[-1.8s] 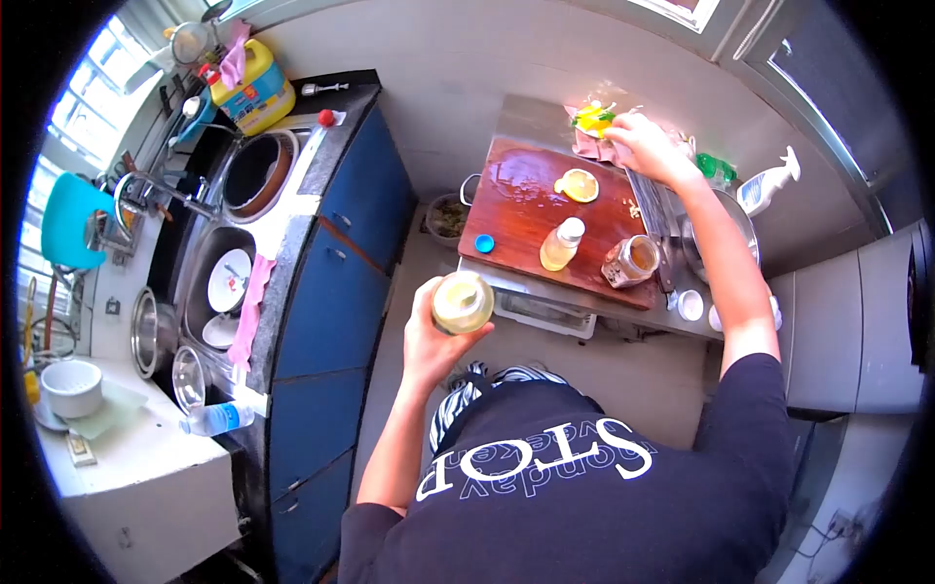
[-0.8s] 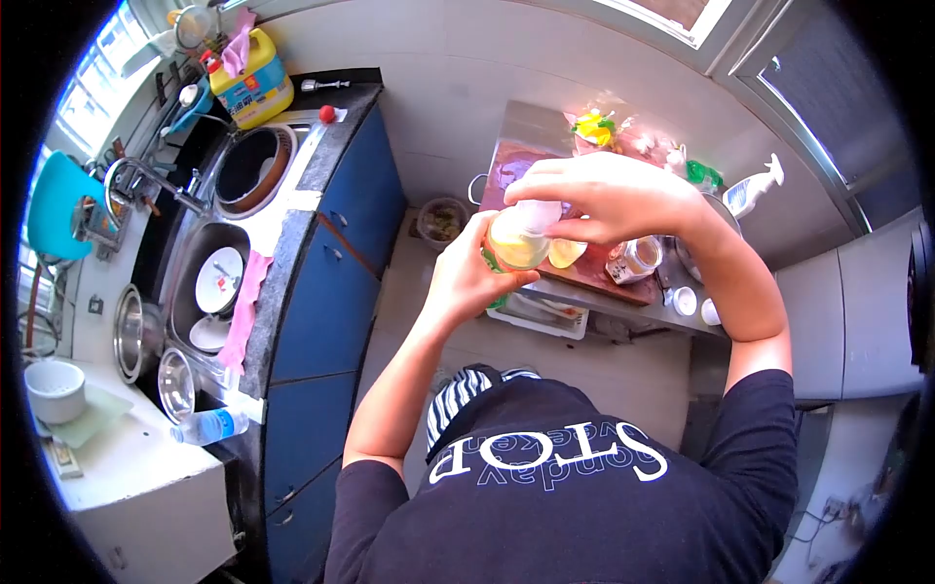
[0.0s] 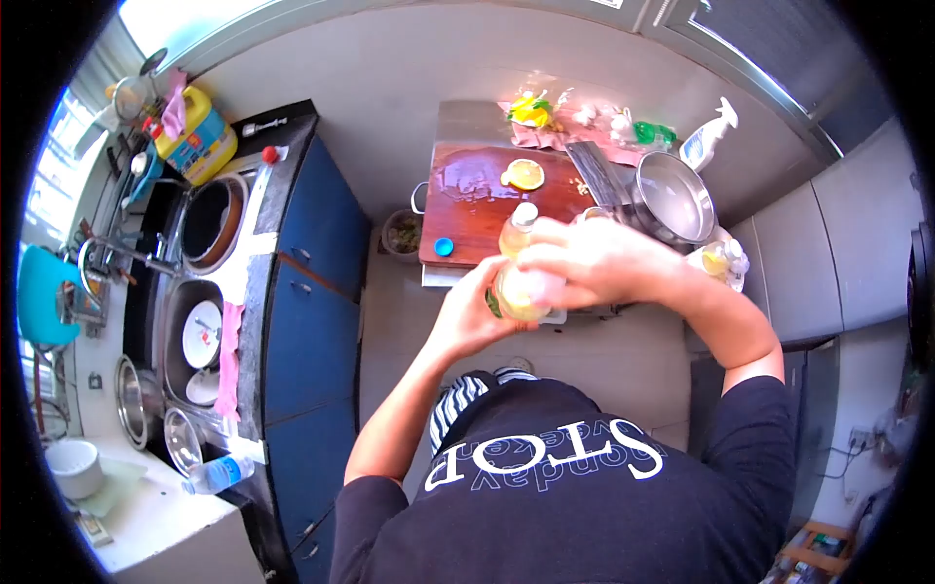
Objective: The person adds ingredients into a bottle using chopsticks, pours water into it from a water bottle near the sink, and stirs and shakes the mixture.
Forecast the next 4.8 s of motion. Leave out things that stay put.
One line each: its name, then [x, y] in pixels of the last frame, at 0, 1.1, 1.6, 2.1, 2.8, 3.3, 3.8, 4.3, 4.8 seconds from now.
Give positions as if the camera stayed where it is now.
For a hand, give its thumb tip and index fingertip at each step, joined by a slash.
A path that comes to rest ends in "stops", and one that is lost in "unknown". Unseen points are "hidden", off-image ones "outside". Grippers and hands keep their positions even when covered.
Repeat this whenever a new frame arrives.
green-labeled bottle of yellow drink: [519, 292] [596, 333] [653, 339] [759, 219] [711, 182] stops
translucent bottle cap: [541, 286] [655, 309] [716, 311] [793, 205] [746, 162] stops
round white lid: [656, 266] [656, 266] [656, 266] [656, 266] [656, 266] [656, 266] [679, 262] [706, 261] [666, 252]
left hand: [534, 327]/[512, 264] [624, 347]/[618, 302] [653, 355]/[666, 290] [680, 305]/[670, 284] [672, 297]/[660, 281] [659, 286]/[662, 246] [682, 277]/[680, 236] [710, 286]/[696, 237] [612, 280]/[584, 259]
right hand: [543, 297]/[530, 265] [635, 329]/[656, 291] [701, 317]/[708, 297] [780, 200]/[790, 198] [740, 169]/[751, 158] [742, 253]/[746, 233] [733, 259]/[741, 234] [726, 258]/[699, 241] [665, 269]/[663, 235]

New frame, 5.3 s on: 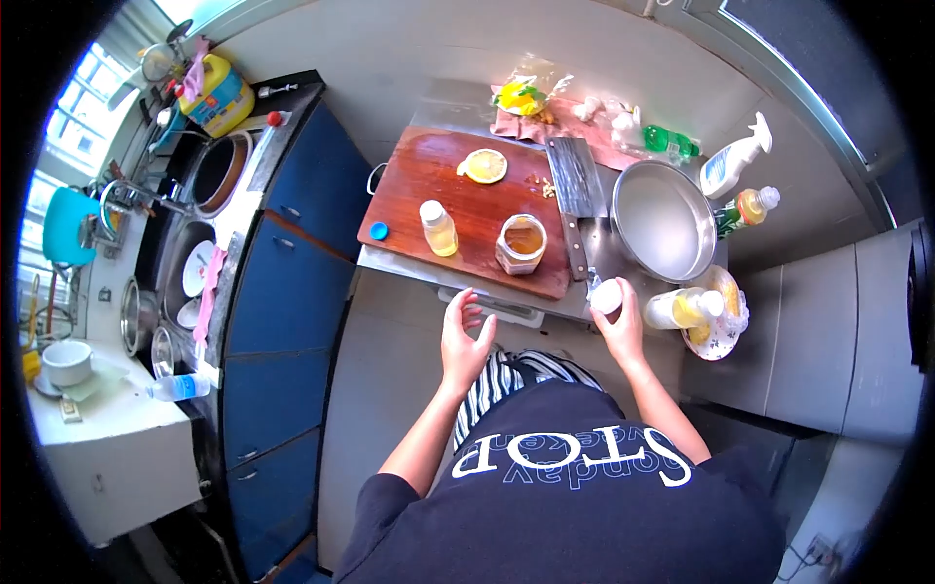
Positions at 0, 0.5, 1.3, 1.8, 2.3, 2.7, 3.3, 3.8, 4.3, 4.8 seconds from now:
left hand: [494, 319]/[469, 290] [479, 382]/[447, 363] outside/[376, 583] outside outside outside outside outside outside outside
right hand: [592, 311]/[620, 279] [598, 330]/[611, 301] [332, 514]/[331, 512] outside outside outside outside outside outside outside

